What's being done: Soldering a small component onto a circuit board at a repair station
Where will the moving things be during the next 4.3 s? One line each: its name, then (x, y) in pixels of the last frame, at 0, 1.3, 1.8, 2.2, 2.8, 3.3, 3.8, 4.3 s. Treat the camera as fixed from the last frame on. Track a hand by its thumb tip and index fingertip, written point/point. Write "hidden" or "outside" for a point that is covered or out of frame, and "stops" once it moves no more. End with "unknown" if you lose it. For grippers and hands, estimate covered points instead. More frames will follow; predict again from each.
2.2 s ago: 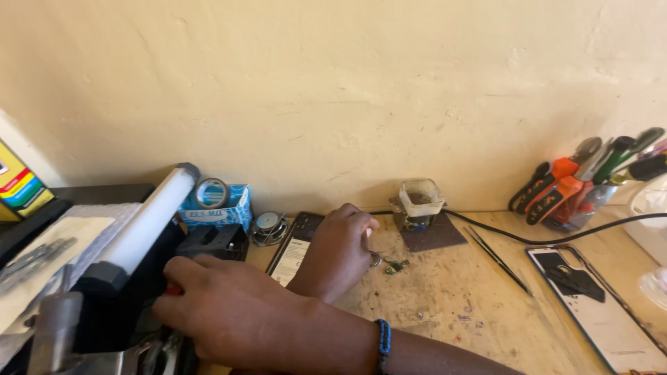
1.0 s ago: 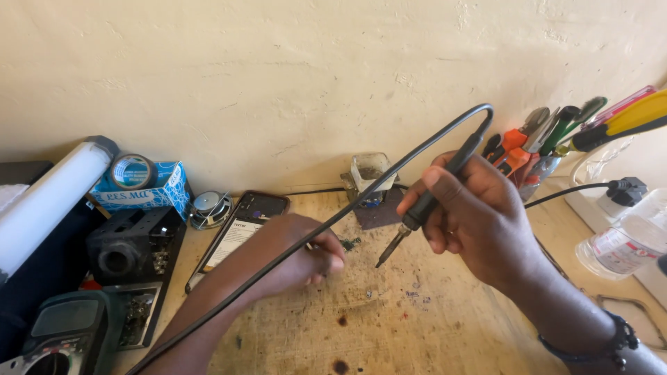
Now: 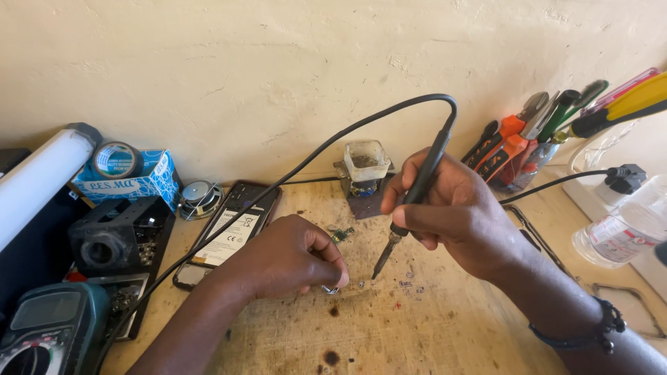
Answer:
black soldering iron: (414, 198) (403, 213) stops
right hand: (399, 220)/(411, 185) (393, 243)/(396, 214) stops

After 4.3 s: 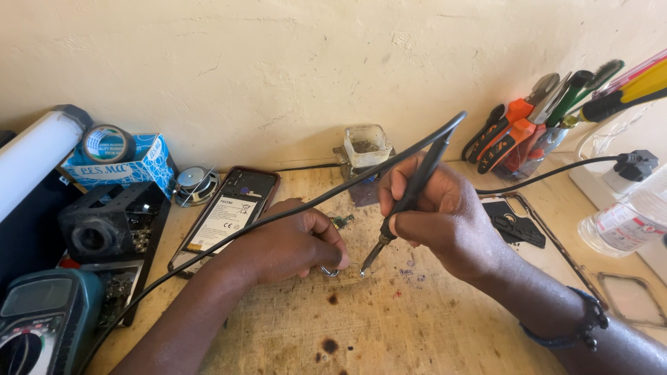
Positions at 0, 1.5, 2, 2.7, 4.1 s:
black soldering iron: (407, 199) (407, 201) (406, 202) (422, 190) (68, 212)
small coil of solder wire: (329, 272) (330, 280) (331, 280) (326, 267) (320, 181)
left hand: (348, 263)/(341, 265) (346, 275)/(344, 274) (347, 275)/(345, 275) (339, 257)/(337, 261) (307, 182)/(303, 174)
right hand: (398, 228)/(403, 197) (393, 232)/(399, 202) (392, 231)/(399, 201) (403, 211)/(417, 185) (48, 228)/(48, 212)

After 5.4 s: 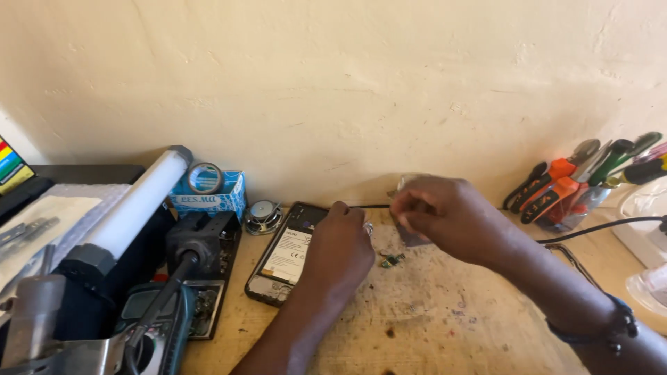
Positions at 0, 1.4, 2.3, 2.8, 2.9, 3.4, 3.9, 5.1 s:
black soldering iron: (167, 294) (457, 126) (459, 217) (464, 219) (465, 219) (467, 219) (460, 224) (457, 225)
small coil of solder wire: (368, 227) (369, 231) (380, 233) (384, 238) (383, 238) (381, 239) stops
left hand: (362, 232)/(361, 226) (381, 235)/(386, 240) (392, 241)/(394, 249) (396, 246)/(382, 259) (397, 246)/(392, 252) (391, 249)/(395, 259) (385, 244)/(386, 251) (394, 250)/(387, 264)
right hand: (401, 214)/(397, 213) (464, 91)/(476, 96) (453, 210)/(469, 208) (457, 214)/(473, 209) (459, 216)/(474, 209) (457, 213)/(477, 211) (449, 212)/(468, 211) (450, 217)/(463, 219)

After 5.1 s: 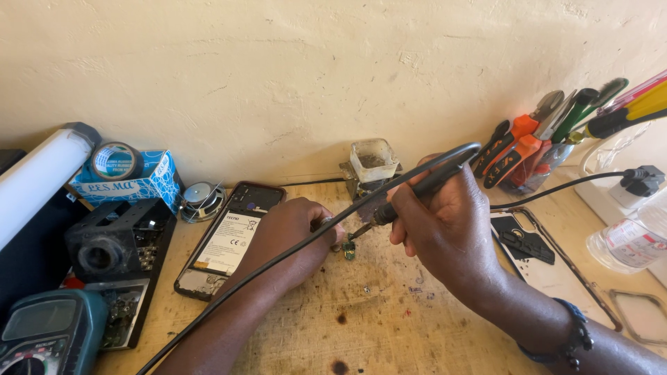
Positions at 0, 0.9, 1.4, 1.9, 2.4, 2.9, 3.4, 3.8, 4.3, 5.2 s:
left hand: (340, 231)/(335, 246) (338, 231)/(314, 248) (340, 229)/(333, 246) (337, 232)/(336, 244) (332, 233)/(338, 247) (334, 233)/(336, 246) (338, 236)/(333, 245) (337, 231)/(327, 246) stops

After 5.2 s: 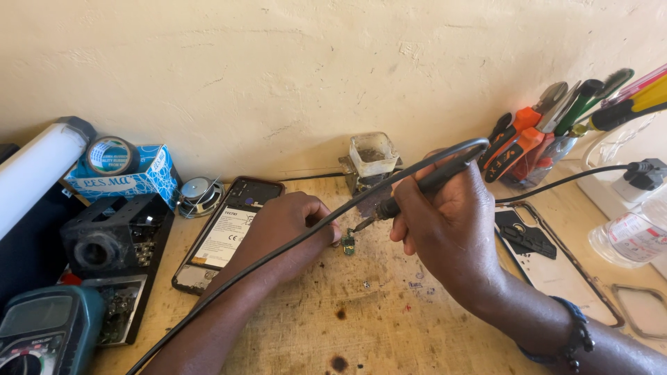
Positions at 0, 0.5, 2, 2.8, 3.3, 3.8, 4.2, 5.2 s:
black soldering iron: (409, 193) (404, 194) (452, 155) (506, 113) (424, 168) (414, 196) (413, 198) (408, 208)
small green circuit board: (348, 244) (348, 244) (348, 244) (348, 244) (348, 267) (343, 272) stops
small coil of solder wire: hidden hidden (294, 147) (305, 191) (324, 230) (310, 236) (304, 239) (315, 243)
left hand: (337, 229)/(327, 244) (335, 226)/(334, 240) (314, 155)/(319, 154) (323, 198)/(328, 202) (341, 246)/(348, 247) (321, 249)/(323, 265) (319, 256)/(321, 262) (313, 256)/(327, 268)
right hand: (400, 180)/(417, 188) (394, 180)/(417, 187) (448, 151)/(445, 143) (535, 82)/(535, 98) (404, 177)/(424, 163) (390, 195)/(419, 182) (386, 191)/(420, 197) (382, 199)/(414, 197)

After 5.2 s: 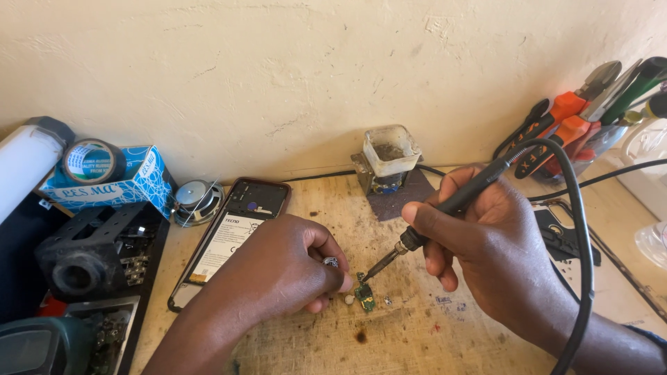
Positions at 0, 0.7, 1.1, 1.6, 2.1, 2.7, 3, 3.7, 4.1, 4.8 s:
left hand: (329, 278)/(346, 292) (341, 282)/(344, 290) (333, 281)/(346, 296) (340, 286)/(344, 293) stops
right hand: (407, 208)/(445, 205) (406, 208)/(443, 206) (406, 209)/(444, 206) (406, 209)/(445, 203) (408, 207)/(449, 199) (407, 208)/(445, 205) (404, 211)/(445, 205) (403, 214)/(444, 209) (404, 218)/(447, 209) (404, 222)/(447, 207)

